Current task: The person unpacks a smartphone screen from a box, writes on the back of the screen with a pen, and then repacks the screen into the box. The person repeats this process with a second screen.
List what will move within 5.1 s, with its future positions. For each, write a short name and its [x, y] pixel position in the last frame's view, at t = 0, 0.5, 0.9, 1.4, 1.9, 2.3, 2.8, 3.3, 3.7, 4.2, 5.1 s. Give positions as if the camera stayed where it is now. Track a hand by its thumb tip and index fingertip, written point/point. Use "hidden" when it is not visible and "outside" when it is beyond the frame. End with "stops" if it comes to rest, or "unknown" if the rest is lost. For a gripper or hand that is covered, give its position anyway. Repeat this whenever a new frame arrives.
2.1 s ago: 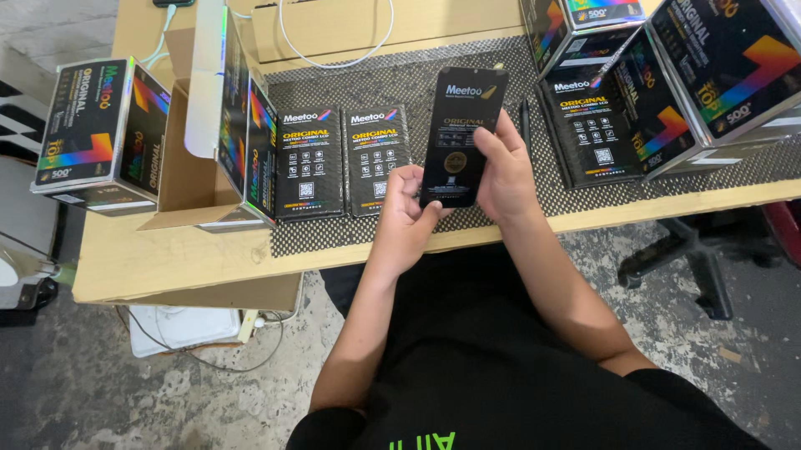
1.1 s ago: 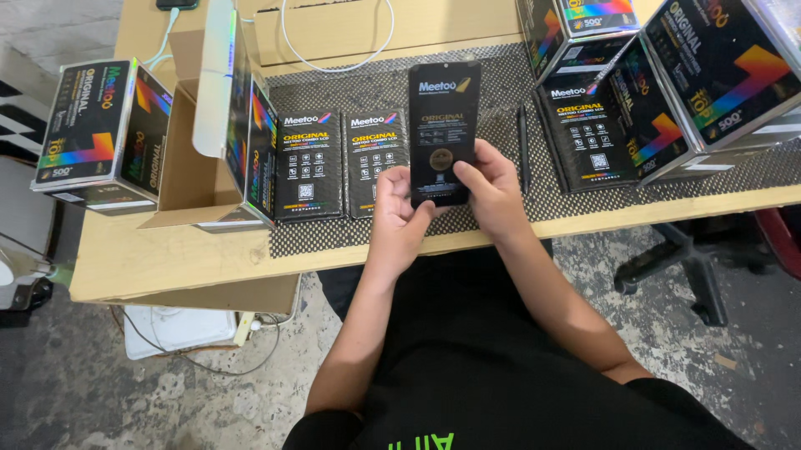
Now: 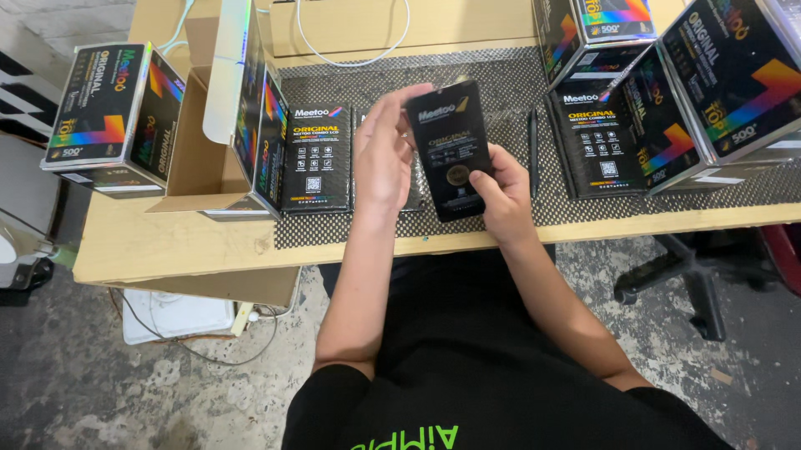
smartphone screen with flex cable: [452, 150] [463, 132] [460, 133] [495, 112] [491, 113] [491, 114] [495, 115] [478, 117] [461, 113] [403, 105] [412, 116]
left hand: [392, 104]/[420, 89] [438, 163]/[441, 144] [420, 159]/[432, 152] [444, 176]/[447, 166] [421, 171]/[437, 160] [434, 171]/[444, 161] [437, 178]/[447, 154] [453, 181]/[443, 141] [443, 175]/[442, 143] [400, 178]/[400, 155] [393, 172]/[393, 142]
right hand: [471, 171]/[464, 158] [473, 161]/[472, 145] [467, 164]/[468, 139] [491, 152]/[495, 129] [484, 153]/[488, 132] [483, 153]/[488, 134] [493, 152]/[497, 135] [482, 153]/[481, 132] [444, 178]/[456, 131] [423, 191]/[417, 188] [422, 225]/[413, 225]

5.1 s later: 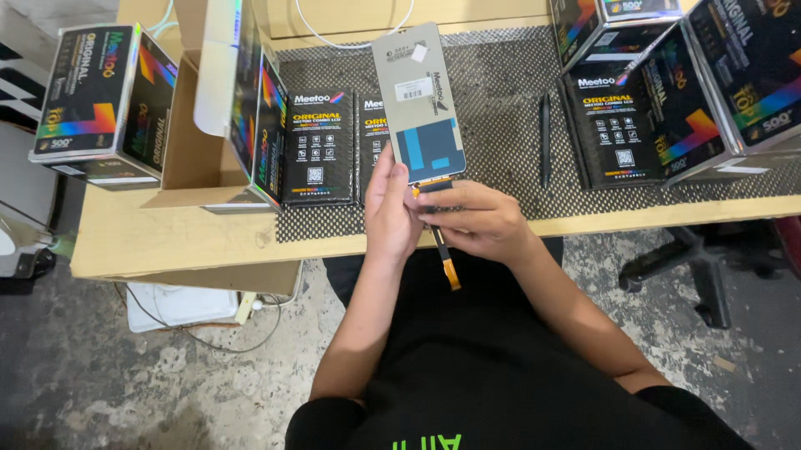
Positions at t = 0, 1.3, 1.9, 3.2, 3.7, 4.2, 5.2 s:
smartphone screen with flex cable: [419, 105] [419, 104] [429, 100] [429, 99] [431, 103] [433, 109] [438, 125]
left hand: [399, 165]/[399, 132] [409, 167]/[405, 132] [413, 169]/[411, 136] [427, 179]/[411, 134] [423, 181]/[410, 143] [426, 186]/[408, 140] [436, 194]/[424, 135]
right hand: [430, 221]/[421, 221] [427, 228]/[425, 225] [433, 213]/[440, 198] [457, 205]/[458, 184] [445, 187]/[478, 125] [449, 194]/[481, 143] [455, 217]/[463, 174]

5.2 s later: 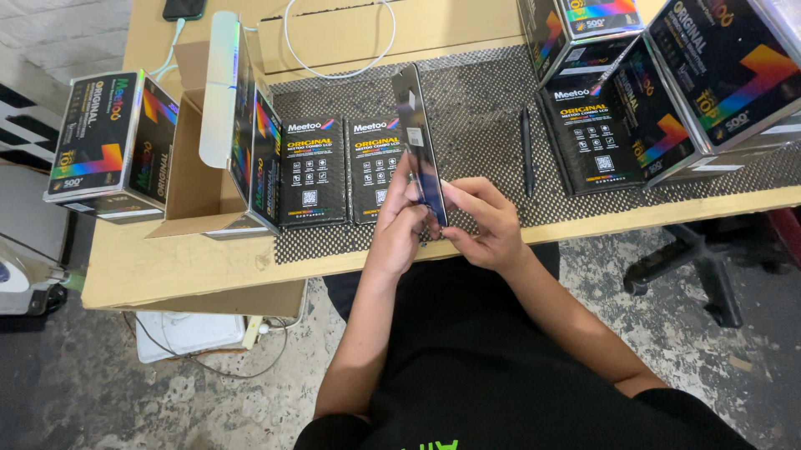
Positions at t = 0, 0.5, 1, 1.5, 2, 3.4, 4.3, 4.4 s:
smartphone screen with flex cable: [419, 144] [419, 148] [415, 152] [414, 151] [411, 140] [454, 165] [433, 170] [437, 170]
black Meetoo screen sleeve: [374, 167] [374, 167] [374, 167] [374, 167] [374, 167] [444, 182] [399, 162] [399, 162]
left hand: [424, 209]/[409, 153] [423, 211]/[408, 156] [418, 213]/[406, 163] [419, 213]/[409, 156] [421, 205]/[398, 150] [446, 198]/[437, 162] [422, 212]/[414, 186] [419, 214]/[417, 188]
right hand: [440, 229]/[445, 188] [444, 231]/[440, 199] [437, 239]/[434, 209] [433, 237]/[430, 209] [445, 216]/[443, 186] [485, 218]/[470, 170] [458, 231]/[456, 173] [457, 228]/[459, 173]

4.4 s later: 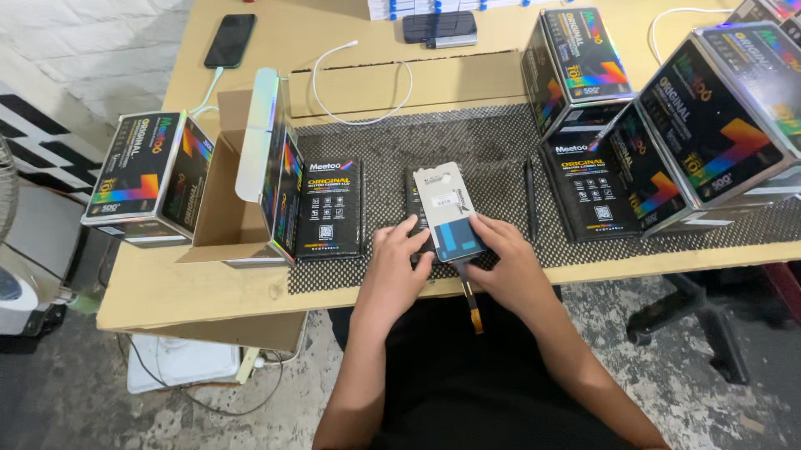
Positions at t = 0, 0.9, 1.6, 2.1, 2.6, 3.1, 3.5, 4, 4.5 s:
black pen: [531, 199] [531, 199] [529, 186] [511, 188] [493, 150] [472, 171] [497, 174] stops
left hand: [430, 253]/[429, 228] [438, 267]/[436, 244] stops
right hand: [465, 268]/[468, 217] [475, 262]/[459, 232] [526, 202]/[523, 173] [511, 177]/[509, 135] [495, 137]/[520, 139] [468, 169]/[459, 174] [452, 193]/[449, 192] [447, 198]/[453, 191] [446, 201]/[453, 192]

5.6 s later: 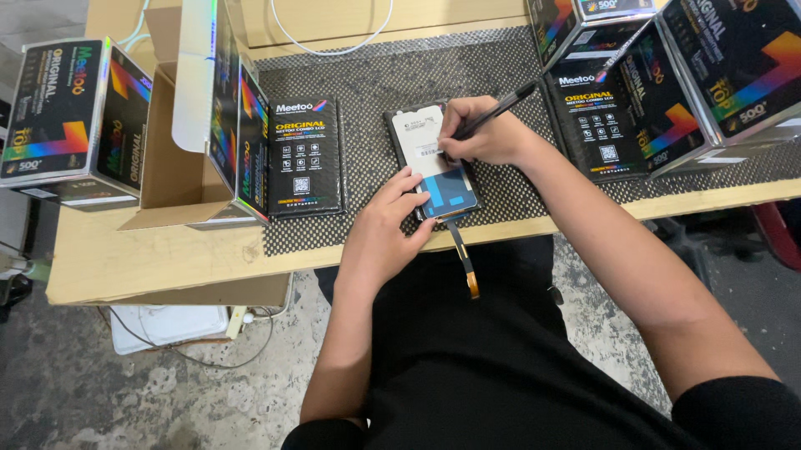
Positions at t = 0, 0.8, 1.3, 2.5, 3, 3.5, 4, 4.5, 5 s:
black pen: [488, 116] [490, 118] [489, 118] [510, 60] [515, 66] [522, 121] [537, 128] stops
black Meetoo screen sleeve: [397, 150] [397, 150] [397, 150] [397, 150] [397, 150] [397, 150] [397, 150] [397, 150] [448, 136]
left hand: [433, 223]/[430, 197] [433, 221]/[428, 197] [433, 223]/[428, 198] [436, 209]/[418, 179] [423, 202]/[396, 163] [444, 241]/[407, 155] [438, 204]/[392, 148] [447, 200]/[405, 145] [447, 195]/[421, 145]
right hand: [436, 147]/[446, 139] [434, 148]/[447, 139] [433, 150]/[445, 139] [490, 101]/[516, 5] [503, 106]/[497, 36] [503, 144]/[514, 73] [472, 212]/[464, 171] [447, 202]/[448, 166] [457, 205]/[448, 166]

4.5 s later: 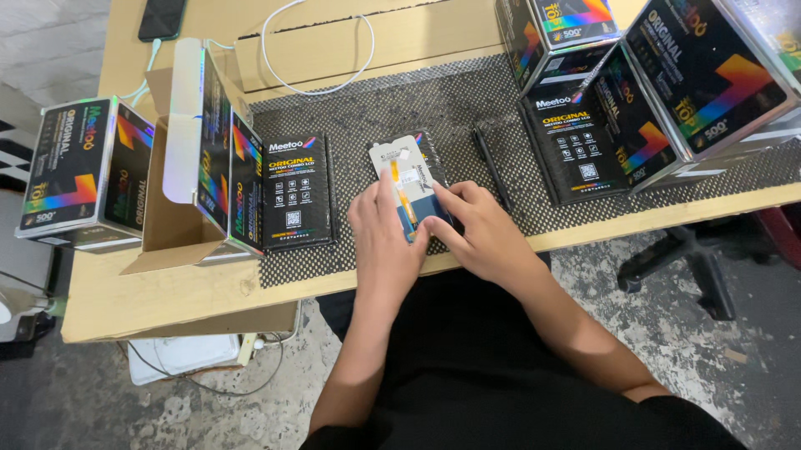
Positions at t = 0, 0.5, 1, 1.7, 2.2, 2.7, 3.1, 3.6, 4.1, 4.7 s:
smartphone screen with flex cable: [411, 186] [409, 172] [505, 153] [510, 153] [552, 146] [545, 151] [492, 171] [482, 200] hidden hidden
black Meetoo screen sleeve: [429, 165] [424, 160] [455, 176] [454, 190] [439, 236] [436, 244] [436, 233] [449, 236] [522, 178] [584, 142]
left hand: [430, 220]/[385, 171] [426, 216]/[397, 171] [495, 250]/[481, 189] [483, 243]/[430, 178] [454, 278]/[419, 184] [450, 279]/[425, 197] [457, 266]/[407, 183] [474, 267]/[417, 184] [565, 227]/[475, 113] [591, 204]/[582, 160]
right hand: [429, 222]/[429, 187] [438, 226]/[429, 188] [481, 195]/[458, 184] [480, 229]/[465, 206] [545, 189]/[532, 166] [534, 200]/[519, 182] [482, 219]/[459, 198] [468, 250]/[470, 197] [516, 265]/[516, 266] [604, 202]/[632, 164]

